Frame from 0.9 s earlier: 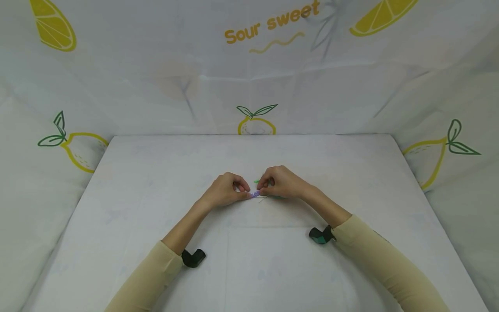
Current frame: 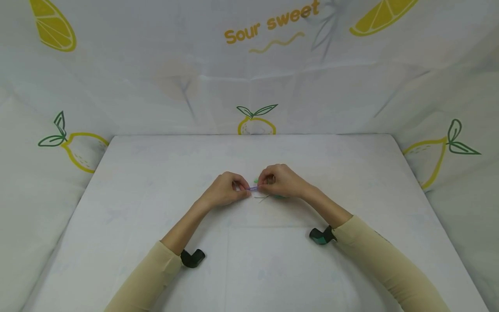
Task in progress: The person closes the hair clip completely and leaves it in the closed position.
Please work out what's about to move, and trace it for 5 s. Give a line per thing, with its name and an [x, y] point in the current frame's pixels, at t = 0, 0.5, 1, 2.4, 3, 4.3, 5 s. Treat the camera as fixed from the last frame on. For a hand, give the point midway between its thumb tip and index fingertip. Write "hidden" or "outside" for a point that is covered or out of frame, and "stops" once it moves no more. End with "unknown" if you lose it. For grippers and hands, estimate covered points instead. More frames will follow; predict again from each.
purple snap hair clip: [254, 188] [254, 179] [254, 177] [255, 176] [254, 176] [257, 175] [259, 175]
left hand: [255, 193] [255, 184] [255, 180] stops
right hand: [265, 189] [262, 183] [263, 181] [262, 181] [260, 180] [267, 177] [270, 176]

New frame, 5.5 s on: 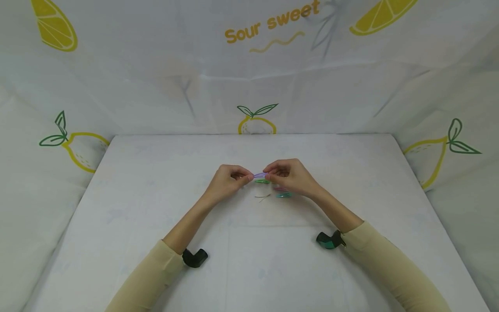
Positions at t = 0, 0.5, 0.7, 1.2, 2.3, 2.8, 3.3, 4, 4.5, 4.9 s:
purple snap hair clip: [260, 176] [262, 178] [262, 179] [262, 184] [263, 186] stops
left hand: [258, 178] [260, 180] [260, 181] [260, 186] [261, 189] [261, 189] [260, 189] [260, 191] [262, 195] [265, 200]
right hand: [272, 176] [274, 179] [274, 181] [275, 185] [276, 188] [276, 189] [276, 189] [274, 193] stops

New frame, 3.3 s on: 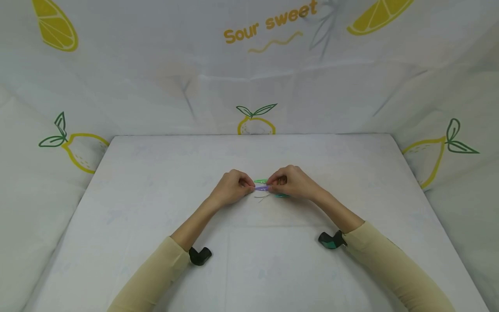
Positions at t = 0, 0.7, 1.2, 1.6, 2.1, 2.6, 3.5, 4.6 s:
white snap hair clip: [263, 196] [263, 196] [263, 196] [262, 196] [263, 196] [265, 193] [263, 181] [261, 178]
left hand: [260, 190] [259, 192] [261, 195] [264, 200] [265, 201] [265, 199] [264, 182] [263, 181]

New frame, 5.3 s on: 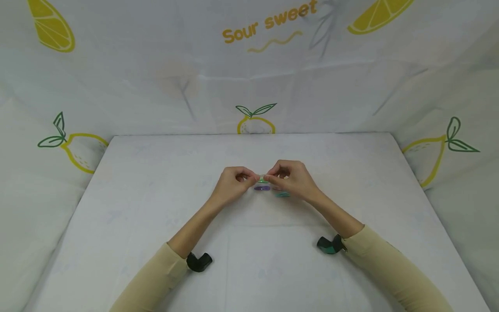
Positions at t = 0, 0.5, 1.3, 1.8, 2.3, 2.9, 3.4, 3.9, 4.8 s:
white snap hair clip: [261, 177] [262, 177] [263, 177] [263, 178] [264, 181] [264, 184] [264, 189] stops
left hand: [263, 180] [263, 181] [263, 181] [262, 182] [262, 185] [261, 189] [260, 193] stops
right hand: [272, 180] [272, 180] [274, 179] [275, 180] [276, 183] [277, 187] [276, 192] stops

